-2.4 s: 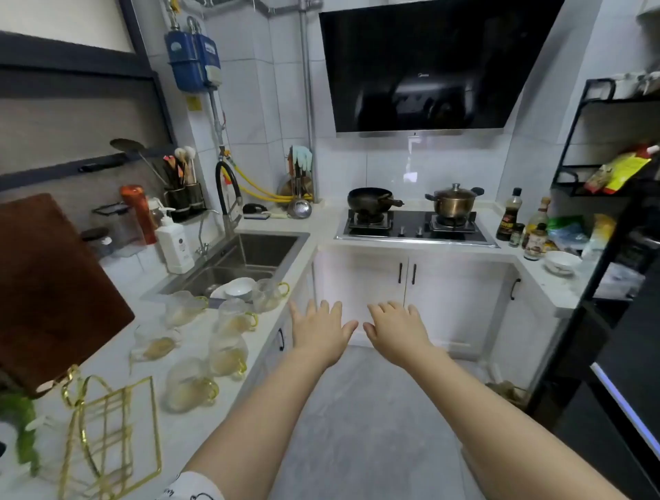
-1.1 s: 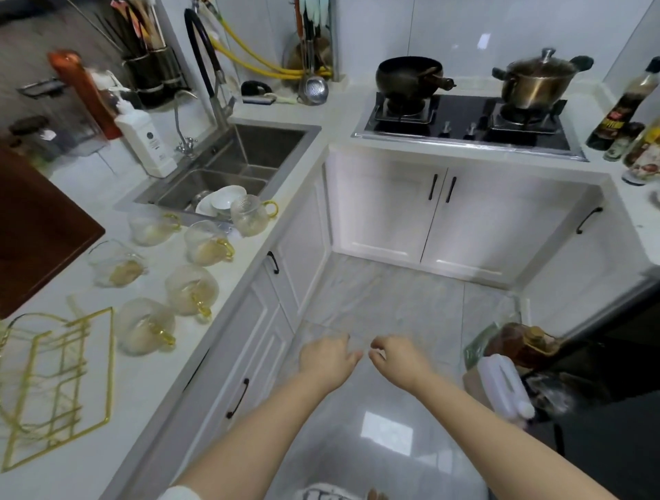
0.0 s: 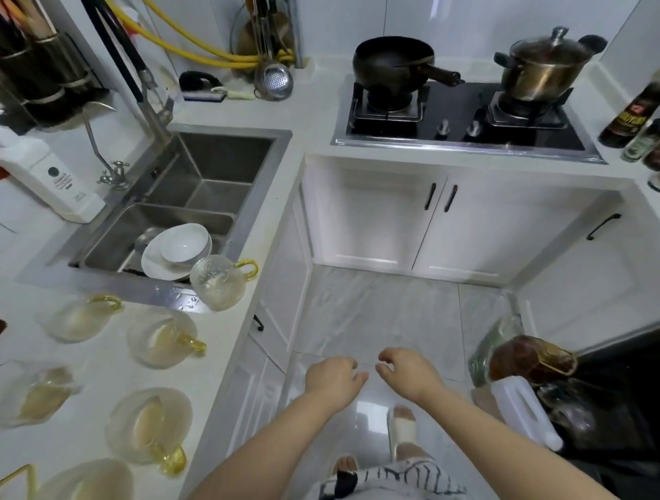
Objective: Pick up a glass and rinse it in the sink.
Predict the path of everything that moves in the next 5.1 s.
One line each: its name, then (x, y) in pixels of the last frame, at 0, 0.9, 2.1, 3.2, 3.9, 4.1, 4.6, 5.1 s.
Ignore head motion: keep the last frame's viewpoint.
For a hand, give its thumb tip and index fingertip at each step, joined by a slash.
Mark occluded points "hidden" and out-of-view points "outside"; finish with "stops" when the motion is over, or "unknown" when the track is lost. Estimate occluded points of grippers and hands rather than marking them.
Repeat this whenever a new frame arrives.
textured glass mug with yellow handle: (219, 281) (219, 281) (219, 281) (219, 281) (218, 282) (212, 276) (185, 192) (209, 150)
left hand: (365, 367)/(352, 361) (360, 267)/(351, 273) (290, 197)/(288, 204) (205, 226)/(190, 233) (202, 281)/(197, 280) (198, 276)/(191, 280) (175, 184)/(169, 189) (190, 141)/(188, 149)
right hand: (377, 361)/(379, 353) (374, 263)/(371, 263) (295, 186)/(295, 190) (226, 217)/(215, 226) (232, 261)/(188, 276) (230, 253)/(183, 269) (198, 179)/(162, 172) (212, 132)/(195, 126)

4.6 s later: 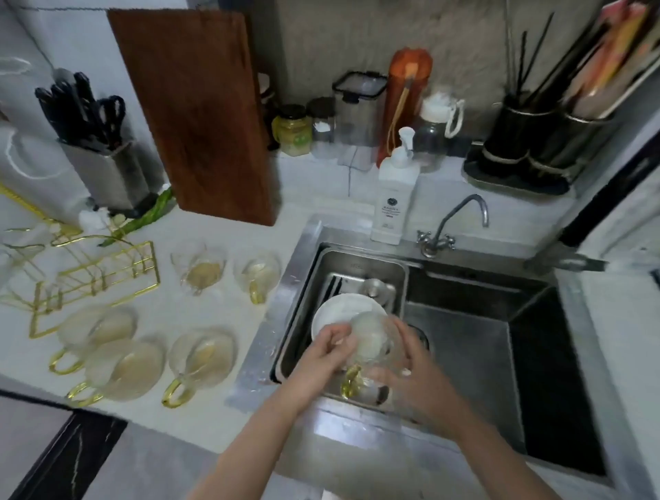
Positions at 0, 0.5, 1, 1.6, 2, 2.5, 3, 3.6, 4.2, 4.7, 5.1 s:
textured glass mug with yellow handle: (373, 344) (480, 361) (498, 340) (502, 340) (510, 331) (537, 309) (527, 300) (515, 302) stops
left hand: (356, 340)/(357, 329) (466, 337)/(461, 332) (504, 316)/(472, 317) (512, 307)/(474, 307) (523, 325)/(485, 295) (516, 296)/(514, 301) (507, 291)/(502, 291) (494, 295)/(494, 296) stops
right hand: (362, 374)/(382, 315) (486, 378)/(506, 339) (515, 350)/(518, 330) (533, 324)/(522, 323) (548, 319)/(538, 323) (550, 316)/(560, 290) (593, 266)/(594, 266) (598, 267)/(587, 270) (596, 274)/(587, 273) stops

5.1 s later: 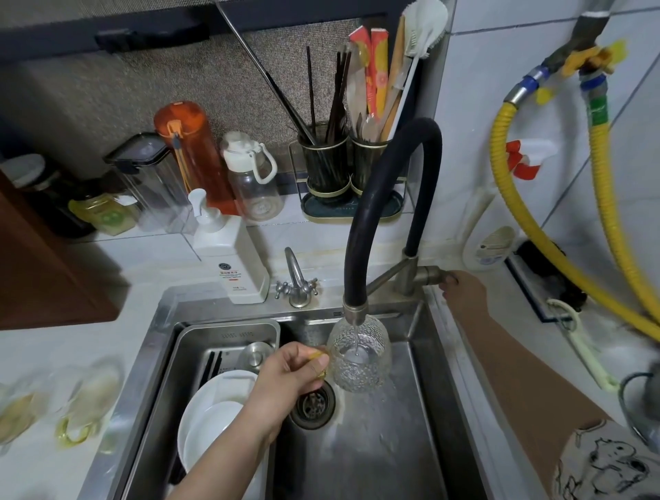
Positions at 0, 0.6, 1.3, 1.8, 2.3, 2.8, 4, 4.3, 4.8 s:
textured glass mug with yellow handle: (359, 354) (346, 348) (333, 352) (357, 361) (341, 355) (356, 355) (341, 369) (338, 363) (317, 366)
left hand: (326, 361)/(324, 361) (316, 355)/(315, 356) (305, 348)/(302, 350) (325, 351)/(323, 354) (308, 347)/(310, 349) (322, 348)/(324, 350) (315, 358)/(313, 352) (321, 352)/(310, 321) (335, 373)/(289, 306)
right hand: (449, 286)/(441, 284) (361, 371)/(365, 322) (324, 375)/(343, 328) (348, 370)/(357, 339) (327, 379)/(342, 344) (342, 374)/(356, 336) (331, 386)/(348, 351) (330, 370)/(349, 338) (336, 356)/(329, 362)

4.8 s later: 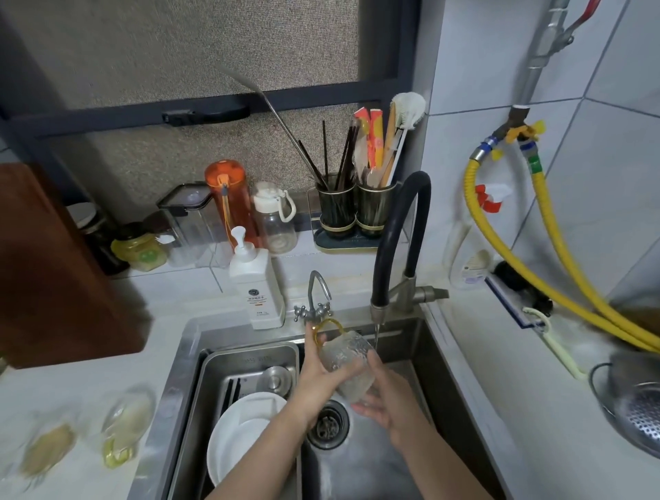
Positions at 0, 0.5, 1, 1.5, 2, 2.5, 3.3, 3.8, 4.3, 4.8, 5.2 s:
textured glass mug with yellow handle: (348, 364) (366, 348) (371, 346) (360, 352) (367, 359) (358, 363) (362, 354) (363, 353) (383, 357) (392, 356) (359, 352)
left hand: (365, 365)/(319, 318) (371, 323)/(336, 313) (374, 330)/(350, 314) (355, 321)/(346, 316) (361, 324)/(363, 324) (340, 326)/(356, 334) (337, 323)/(350, 337) (345, 322)/(355, 332) (376, 331)/(377, 322) (380, 326)/(389, 334) (335, 311)/(369, 332)
right hand: (364, 353)/(355, 362) (377, 331)/(368, 334) (374, 326)/(364, 332) (358, 340)/(348, 345) (361, 332)/(351, 335) (341, 350)/(331, 338) (346, 371)/(337, 373) (362, 355)/(357, 354) (387, 343)/(377, 350) (397, 335)/(385, 345) (357, 339)/(349, 337)

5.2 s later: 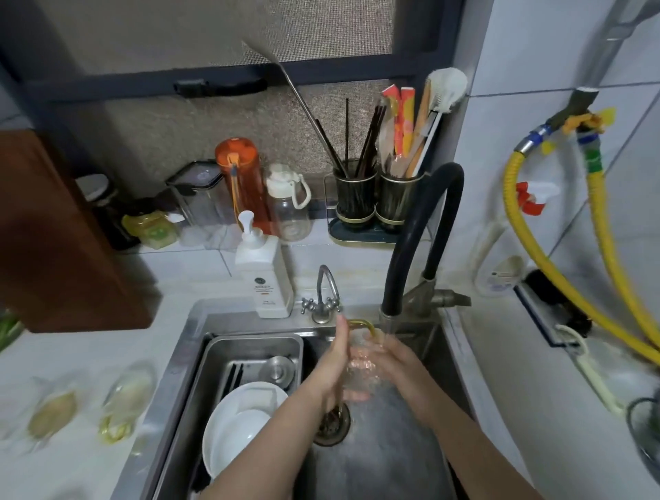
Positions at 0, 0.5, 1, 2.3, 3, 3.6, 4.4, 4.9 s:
textured glass mug with yellow handle: (363, 360) (374, 351) (369, 354) (385, 351) (373, 356) (377, 356) (370, 362) (368, 362)
left hand: (341, 313)/(377, 338) (371, 330)/(375, 324) (352, 320)/(371, 342) (396, 338)/(377, 312) (350, 321)/(374, 345) (355, 316)/(378, 343) (357, 320)/(372, 344) (353, 329)/(367, 355)
right hand: (362, 346)/(354, 342) (370, 339)/(361, 344) (347, 361)/(348, 368) (400, 336)/(383, 336) (360, 367)/(350, 355) (356, 374)/(347, 350) (348, 346)/(344, 339) (346, 383)/(344, 371)

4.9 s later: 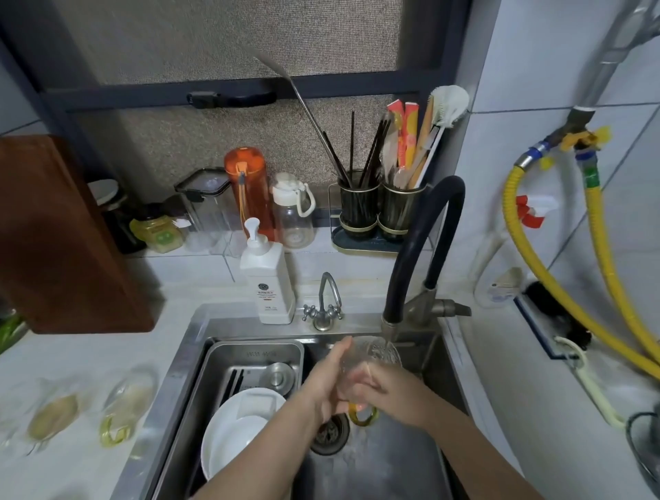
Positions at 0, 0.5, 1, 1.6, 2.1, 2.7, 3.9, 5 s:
textured glass mug with yellow handle: (369, 369) (379, 374) (395, 371) (376, 373) (391, 378) (385, 377) (316, 447) (334, 485)
left hand: (355, 336)/(368, 362) (397, 353)/(373, 339) (395, 334)/(395, 349) (367, 346)/(371, 356) (387, 351)/(381, 360) (376, 349)/(377, 359) (298, 413)/(311, 407) (322, 490)/(316, 458)
right hand: (347, 389)/(346, 377) (372, 382)/(386, 336) (388, 370)/(400, 342) (359, 388)/(372, 342) (440, 324)/(454, 304) (425, 339)/(429, 321) (322, 459)/(345, 421) (349, 489)/(358, 457)

